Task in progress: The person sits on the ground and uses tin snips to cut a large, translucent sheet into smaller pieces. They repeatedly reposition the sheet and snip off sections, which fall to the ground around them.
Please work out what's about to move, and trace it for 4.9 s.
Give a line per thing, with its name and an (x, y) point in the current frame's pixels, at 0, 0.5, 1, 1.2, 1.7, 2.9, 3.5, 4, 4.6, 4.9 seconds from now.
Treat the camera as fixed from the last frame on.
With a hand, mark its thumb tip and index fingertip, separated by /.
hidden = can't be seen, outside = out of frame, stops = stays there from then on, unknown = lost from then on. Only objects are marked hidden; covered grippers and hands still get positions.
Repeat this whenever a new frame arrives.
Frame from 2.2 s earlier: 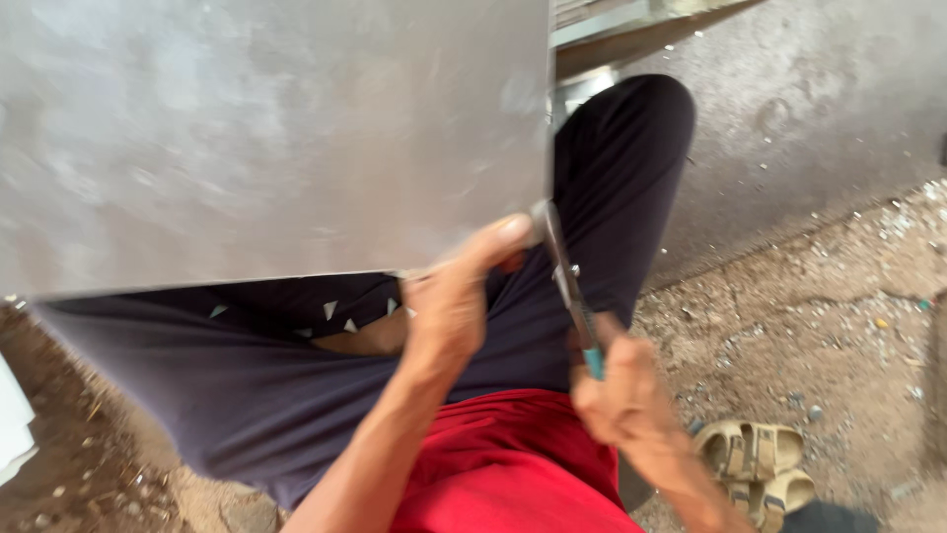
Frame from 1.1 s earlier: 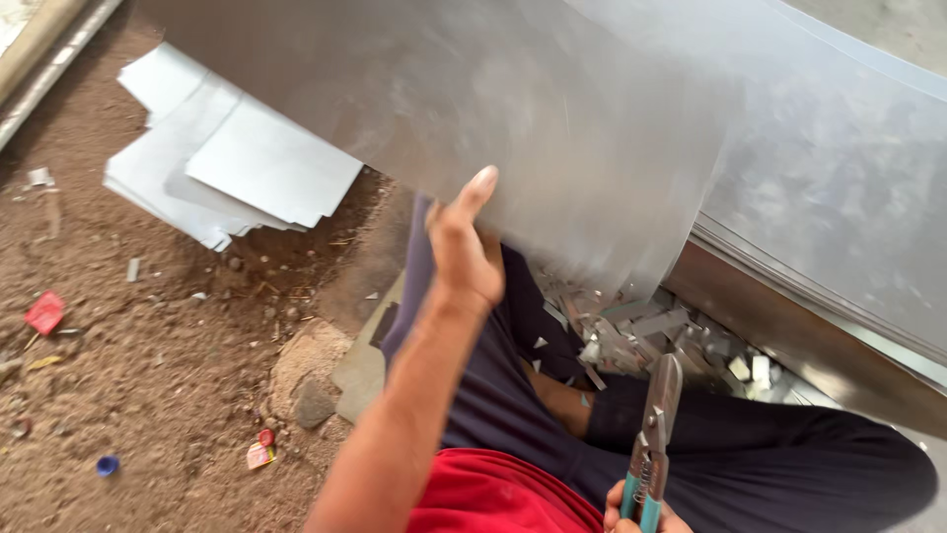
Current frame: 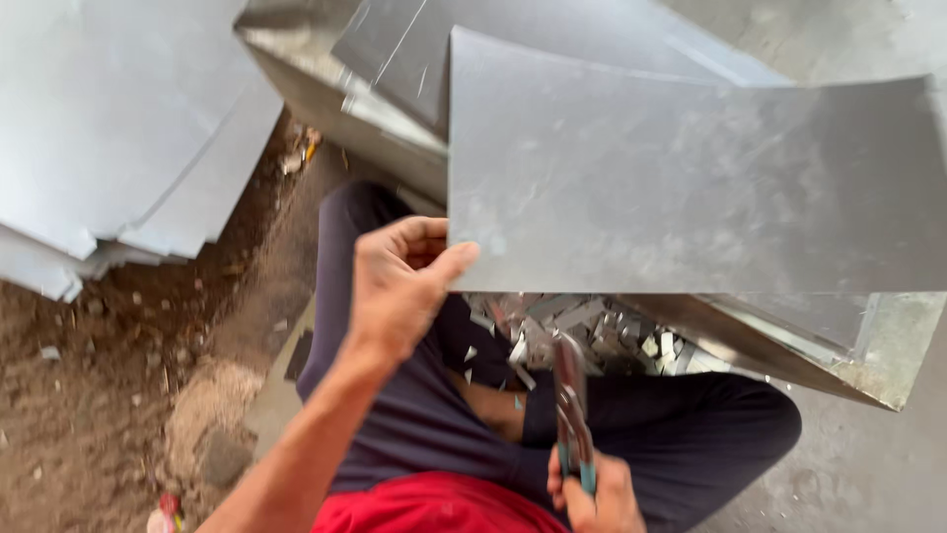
tin snips with teal handles: (573, 415) (530, 362) (543, 350) (566, 381) (579, 465) (648, 457) (647, 428) (630, 433) (548, 404) (554, 403)
curved grey metal sheet: (695, 192) (602, 161) (611, 176) (627, 178) (627, 232) (570, 210) (575, 231) (557, 222) (606, 216) (596, 218)
left hand: (474, 246)/(469, 231) (438, 303)/(433, 281) (448, 311)/(422, 295) (459, 131)/(410, 179) (577, 313)/(577, 314) (645, 309)/(643, 314) (679, 341)/(673, 331) (662, 332)/(663, 328) (515, 308)/(505, 304) (509, 303)/(475, 289)
right hand: (571, 479)/(556, 471) (579, 424)/(534, 392) (596, 387)/(589, 386) (615, 444)/(605, 434) outside/(566, 519) (588, 525)/(584, 477) (602, 495)/(597, 460) (581, 508)/(566, 476) (553, 505)/(530, 436) (567, 501)/(541, 437)

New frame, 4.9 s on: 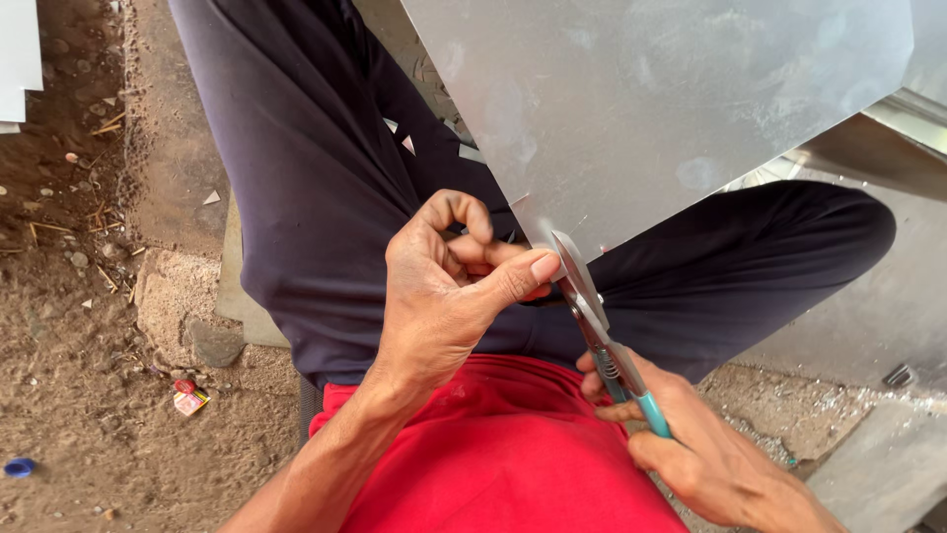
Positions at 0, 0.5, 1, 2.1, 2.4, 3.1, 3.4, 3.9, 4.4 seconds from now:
tin snips with teal handles: (599, 329) (598, 315) (602, 302) (698, 280) (687, 305) (736, 330) (733, 327) (696, 366) (700, 330)
curved grey metal sheet: (651, 81) (644, 83) (669, 57) outside outside (621, 25) (632, 37) (655, 15) (626, 34)
left hand: (540, 252)/(485, 235) (571, 272)/(507, 248) (586, 285)/(552, 252) (682, 229)/(664, 235) (754, 230)/(756, 230) (758, 284)/(742, 265) (771, 281)/(741, 264) (779, 266)/(752, 230) (773, 272)/(749, 256)
right hand: (635, 441)/(590, 367) (642, 423)/(613, 391) (634, 379)/(633, 372) (572, 331)/(561, 314) (604, 347)/(587, 317) (682, 408)/(670, 354) (674, 393)/(657, 382) (671, 454)/(646, 379) (671, 416)/(652, 389)

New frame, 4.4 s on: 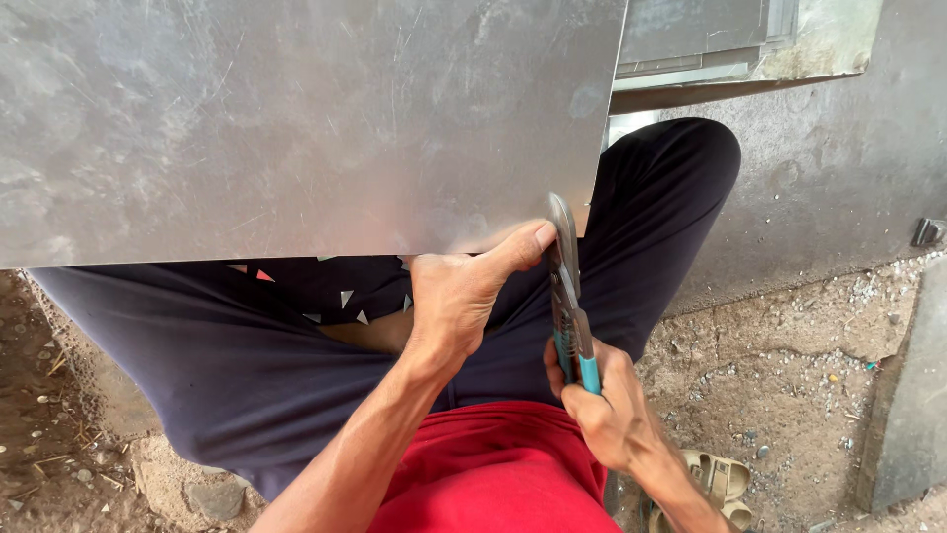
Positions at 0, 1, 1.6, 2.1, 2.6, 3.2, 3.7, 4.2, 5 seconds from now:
tin snips with teal handles: (568, 296) (576, 353) (571, 351) (516, 339) (565, 322) (447, 336) (386, 342) (458, 325) (515, 302)
curved grey metal sheet: (303, 118) (309, 152) (334, 145) (325, 163) (314, 71) (318, 90) (262, 131) (205, 150) (289, 173)
left hand: (543, 234)/(539, 222) (368, 301)/(349, 283) (427, 335)/(393, 298) (386, 333)/(339, 308) (385, 242)/(415, 236) (253, 319)/(257, 290) (231, 317)/(227, 284) (234, 246)/(293, 310) (450, 243)/(459, 227)
right hand: (571, 392)/(556, 371) (612, 432)/(577, 388) (611, 431)/(586, 387) (575, 414)/(552, 383) (608, 374)/(602, 373) (502, 422)/(464, 393) (433, 417)/(421, 404) (507, 400)/(477, 370) (504, 391)/(499, 381)

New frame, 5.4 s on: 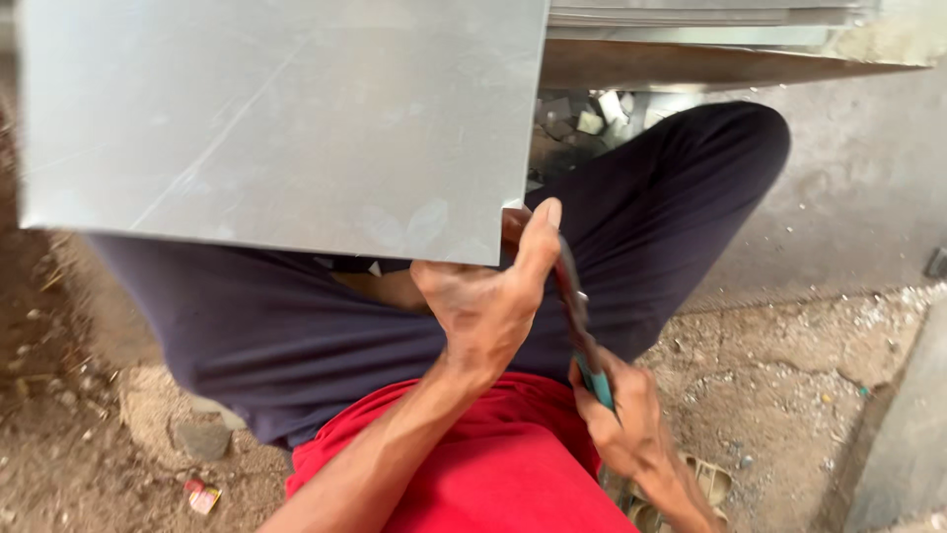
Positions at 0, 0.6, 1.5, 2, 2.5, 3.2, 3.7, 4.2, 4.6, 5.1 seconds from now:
tin snips with teal handles: (579, 318) (601, 315) (534, 356) (424, 323) (510, 325) (562, 357) (470, 347) (500, 327) (518, 272) (319, 358)
curved grey metal sheet: (281, 111) (454, 105) (253, 147) (262, 142) (278, 154) (360, 138) (466, 136) (472, 108) outside outside
left hand: (547, 209)/(532, 230) (576, 230)/(579, 221) (356, 235)/(365, 231) (276, 330)/(221, 246) (384, 320)/(377, 265) (471, 329)/(461, 294) (341, 296)/(346, 275) (395, 347)/(351, 303) (37, 251)/(83, 228) outside
right hand: (591, 386)/(584, 379) (572, 402)/(548, 360) (562, 433)/(525, 386) (487, 409)/(432, 355) (546, 394)/(539, 391) (573, 438)/(551, 399) (510, 447)/(479, 386) (557, 392)/(557, 393) (531, 352)/(514, 338) (382, 431)/(380, 428)

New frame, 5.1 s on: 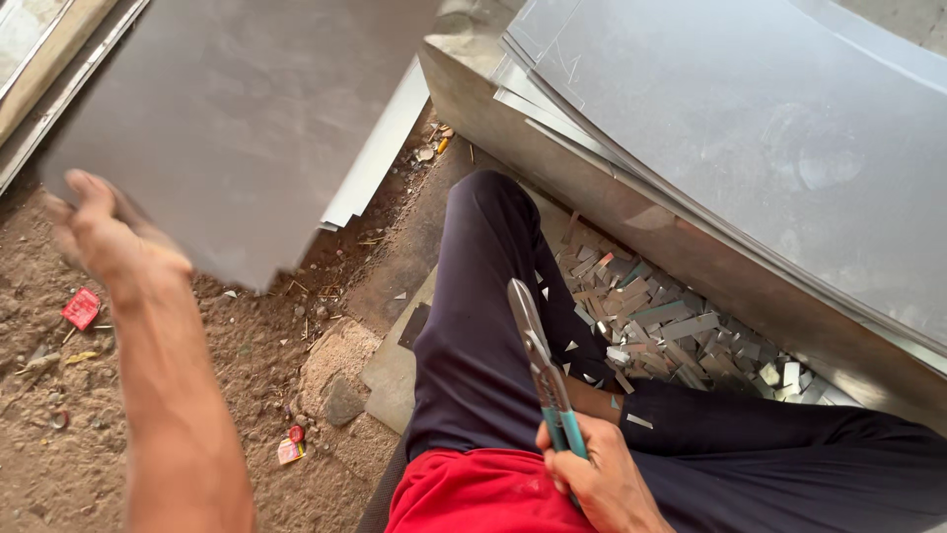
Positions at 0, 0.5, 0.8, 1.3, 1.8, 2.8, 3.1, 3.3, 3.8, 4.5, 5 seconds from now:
tin snips with teal handles: (546, 370) (626, 412) (675, 441) (646, 367) (644, 362) (732, 458) (730, 451) (742, 438) (662, 423) (677, 427) (645, 354)
curved grey metal sheet: (244, 111) (322, 117) stops
curved grey metal sheet: (755, 148) (755, 148) (871, 168) (779, 172) (777, 168) (760, 259) (737, 257) (723, 249) (781, 200) (738, 198) (681, 172)
left hand: (91, 172)/(71, 168) (602, 66)/(581, 1) (632, 210)/(618, 168) (623, 260)/(622, 215) (617, 192)/(590, 222) (736, 372)/(735, 365) (735, 375)/(739, 376) (735, 379)/(740, 383) (664, 284)/(656, 277) (644, 307)/(631, 257) (594, 275)/(582, 224)
right hand: (554, 457)/(547, 454) (623, 495)/(608, 482) (651, 501)/(639, 480) (635, 455)/(611, 416) (645, 438)/(636, 431) (692, 517)/(681, 463) (685, 493)/(671, 478) (696, 487)/(680, 465) (679, 499)/(675, 489) (684, 505)/(655, 445) (668, 436)/(627, 384)

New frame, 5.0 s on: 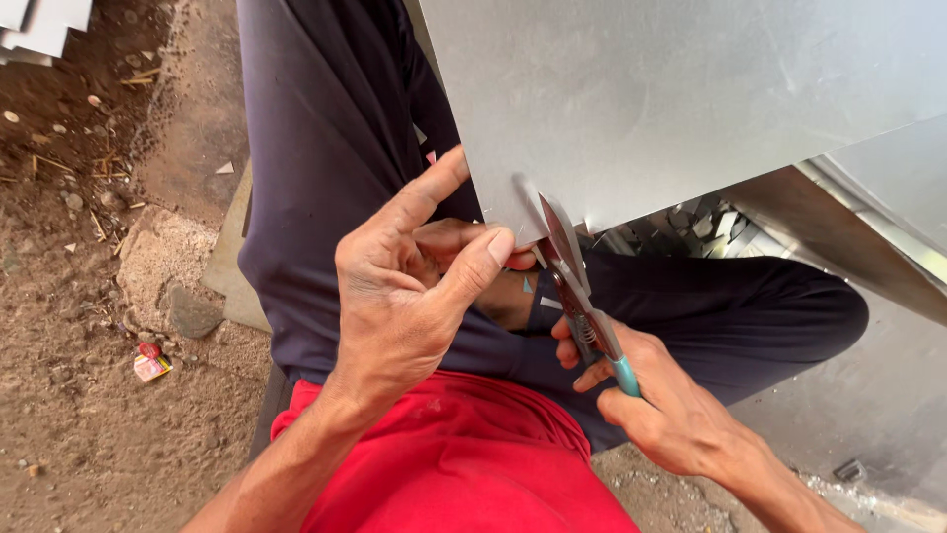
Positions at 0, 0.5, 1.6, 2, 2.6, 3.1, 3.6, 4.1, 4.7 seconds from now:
tin snips with teal handles: (580, 296) (599, 309) (608, 383) (617, 398) (662, 406) (683, 418) (663, 412) (645, 414) (581, 373)
curved grey metal sheet: (651, 89) (660, 110) (662, 83) (728, 71) (736, 50) (705, 182) (689, 191) (724, 208) (777, 240)
left hand: (501, 237)/(475, 146) (524, 236)/(506, 152) (627, 266)/(621, 217) (653, 240)/(660, 222) (667, 238)/(661, 248) (731, 350)/(723, 343) (738, 351)/(725, 331) (597, 253)/(587, 236) (559, 299)/(508, 261)
right hand: (611, 403)/(561, 332) (627, 405)/(594, 351) (596, 463)/(580, 446) (599, 471)/(585, 452) (623, 469)/(610, 446) (646, 491)/(636, 438) (629, 479)/(622, 445) (611, 489)/(597, 446) (597, 468)/(581, 442)

